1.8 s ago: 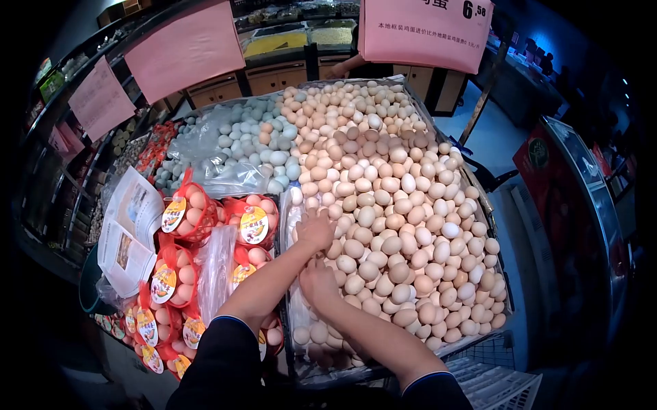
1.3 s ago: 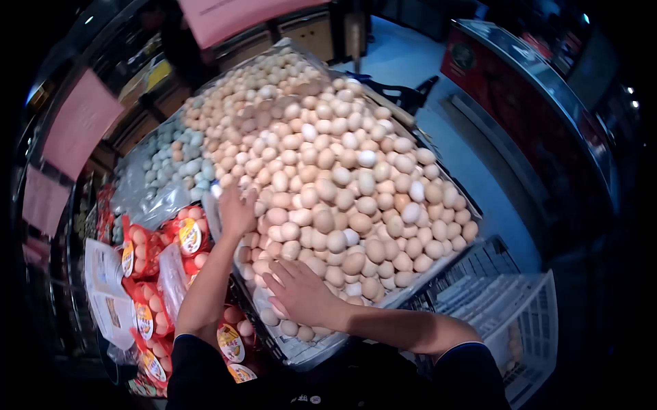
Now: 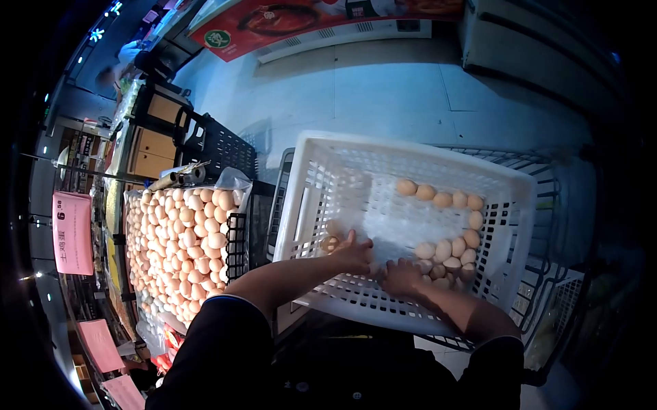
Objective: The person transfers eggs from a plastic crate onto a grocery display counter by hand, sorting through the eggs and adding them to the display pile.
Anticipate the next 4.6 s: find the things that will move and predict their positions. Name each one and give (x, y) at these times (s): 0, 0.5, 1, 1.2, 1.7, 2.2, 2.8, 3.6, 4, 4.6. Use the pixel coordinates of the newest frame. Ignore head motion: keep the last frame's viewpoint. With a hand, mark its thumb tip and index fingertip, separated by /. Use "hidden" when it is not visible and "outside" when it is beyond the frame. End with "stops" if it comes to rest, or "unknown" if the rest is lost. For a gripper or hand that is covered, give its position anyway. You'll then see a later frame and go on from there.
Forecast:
handful of three eggs: (356, 264) (357, 262) (359, 260) (373, 219) (261, 230) (150, 296) (166, 308) hidden hidden hidden
handful of three eggs: (393, 273) (389, 272) (386, 276) (379, 271) (386, 273) (252, 258) (161, 298) (160, 280) hidden hidden
left hand: (371, 266)/(368, 254) (376, 264)/(368, 250) (372, 261)/(363, 244) (376, 203)/(391, 207) (235, 211)/(270, 203) (137, 299)/(145, 282) (166, 302)/(161, 305) (164, 290)/(161, 289) (138, 275)/(135, 271) (348, 266)/(347, 225)
right hand: (376, 282)/(390, 266) (363, 276)/(387, 265) (362, 277)/(384, 265) (362, 276)/(377, 265) (363, 262)/(372, 270) (258, 204)/(228, 251) (162, 309)/(160, 290) (157, 290)/(155, 272) (169, 224)/(173, 217) (438, 274)/(446, 266)

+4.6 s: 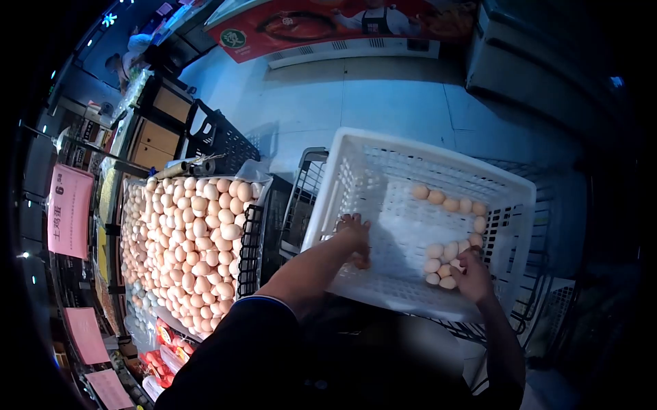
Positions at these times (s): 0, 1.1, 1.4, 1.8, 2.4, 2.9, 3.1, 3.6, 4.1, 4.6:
handful of three eggs: (438, 255) (432, 254) (409, 253) (378, 258) (427, 243) (475, 229) (478, 229) (485, 238) (213, 260) (163, 251)
handful of three eggs: hidden (353, 246) (347, 249) (344, 246) (365, 243) (367, 250) (370, 252) (363, 222) (181, 295) (171, 309)
left hand: (365, 263)/(363, 224) (364, 264)/(368, 242) (365, 263)/(362, 234) (358, 254)/(361, 233) (361, 257)/(380, 245) (371, 264)/(385, 253) (373, 265)/(385, 258) (357, 208)/(363, 168) (169, 294)/(163, 275) (175, 308)/(168, 298)
right hand: (452, 268)/(458, 261) (423, 266)/(415, 252) (400, 268)/(394, 256) (368, 266)/(367, 262) (425, 222)/(409, 237) (485, 200)/(466, 208) (489, 202)/(470, 209) (512, 205)/(479, 215) (197, 253)/(208, 252) (163, 266)/(160, 249)

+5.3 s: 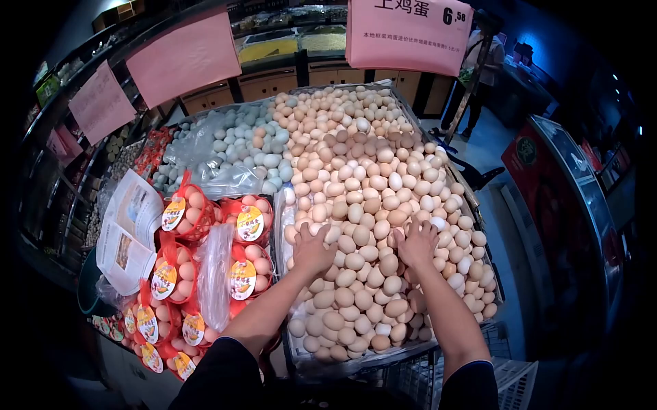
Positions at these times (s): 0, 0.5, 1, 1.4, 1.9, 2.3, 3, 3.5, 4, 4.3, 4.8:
handful of three brown eggs: (483, 409) (483, 409) (483, 409) outside outside outside outside outside outside outside outside
left hand: (336, 247)/(326, 226) (486, 308)/(500, 262) outside outside outside outside outside outside outside outside outside
right hand: (396, 232)/(415, 219) (546, 400)/(539, 399) outside outside outside outside outside outside outside outside unknown

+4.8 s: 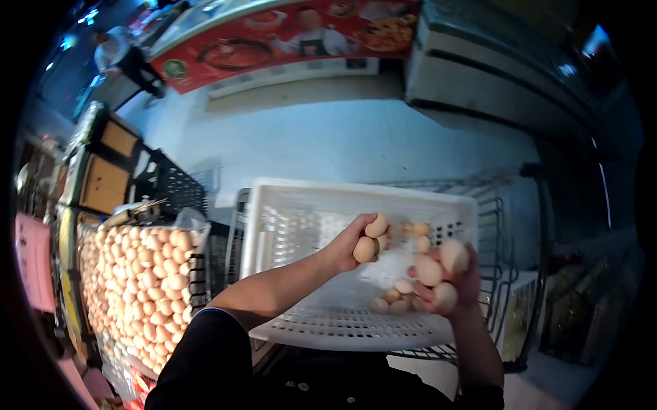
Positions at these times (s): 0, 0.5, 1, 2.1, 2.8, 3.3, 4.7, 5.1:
handful of three brown eggs: (373, 239) (150, 296) (125, 349) (130, 347) hidden hidden hidden hidden
handful of three pale eggs: (442, 275) (251, 287) (115, 317) hidden hidden hidden hidden hidden
handful of three eggs: (391, 301) (391, 301) (391, 301) (391, 301) (391, 301) (398, 297) (273, 246) (224, 261)
small handful of eggs: hidden hidden hidden hidden (418, 295) (418, 295) (408, 286) (407, 287)
left hand: (373, 215)/(390, 228) (131, 279)/(141, 275) (120, 341)/(124, 348) (125, 341)/(123, 343) (136, 318)/(113, 279) (403, 316)/(403, 295) (237, 224)/(267, 235) (185, 240)/(214, 254)
right hand: (469, 242)/(433, 253) (248, 242)/(226, 275) (120, 331)/(116, 312) (139, 346)/(135, 341) (462, 263)/(490, 255) (488, 305)/(493, 303) (404, 304)/(401, 295) (403, 303)/(404, 296)

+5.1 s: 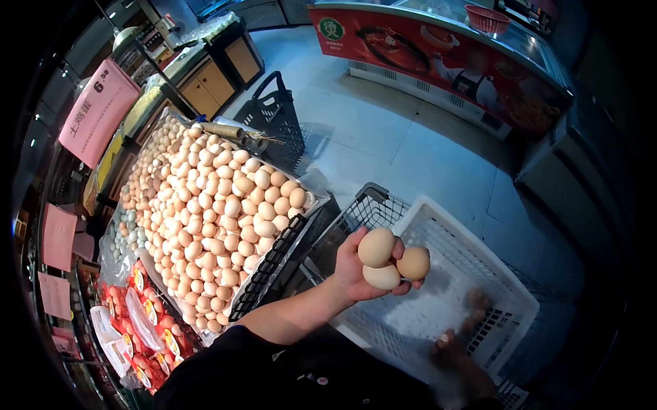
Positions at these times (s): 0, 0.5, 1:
handful of three eggs: (389, 261) (188, 261) (138, 244)
small handful of eggs: (443, 341) (410, 284) (162, 219)
left hand: (358, 221)/(394, 254) (183, 243)/(214, 244) (155, 241)/(150, 237)
right hand: (434, 352)/(436, 347) (390, 290)/(409, 275) (167, 233)/(166, 213)

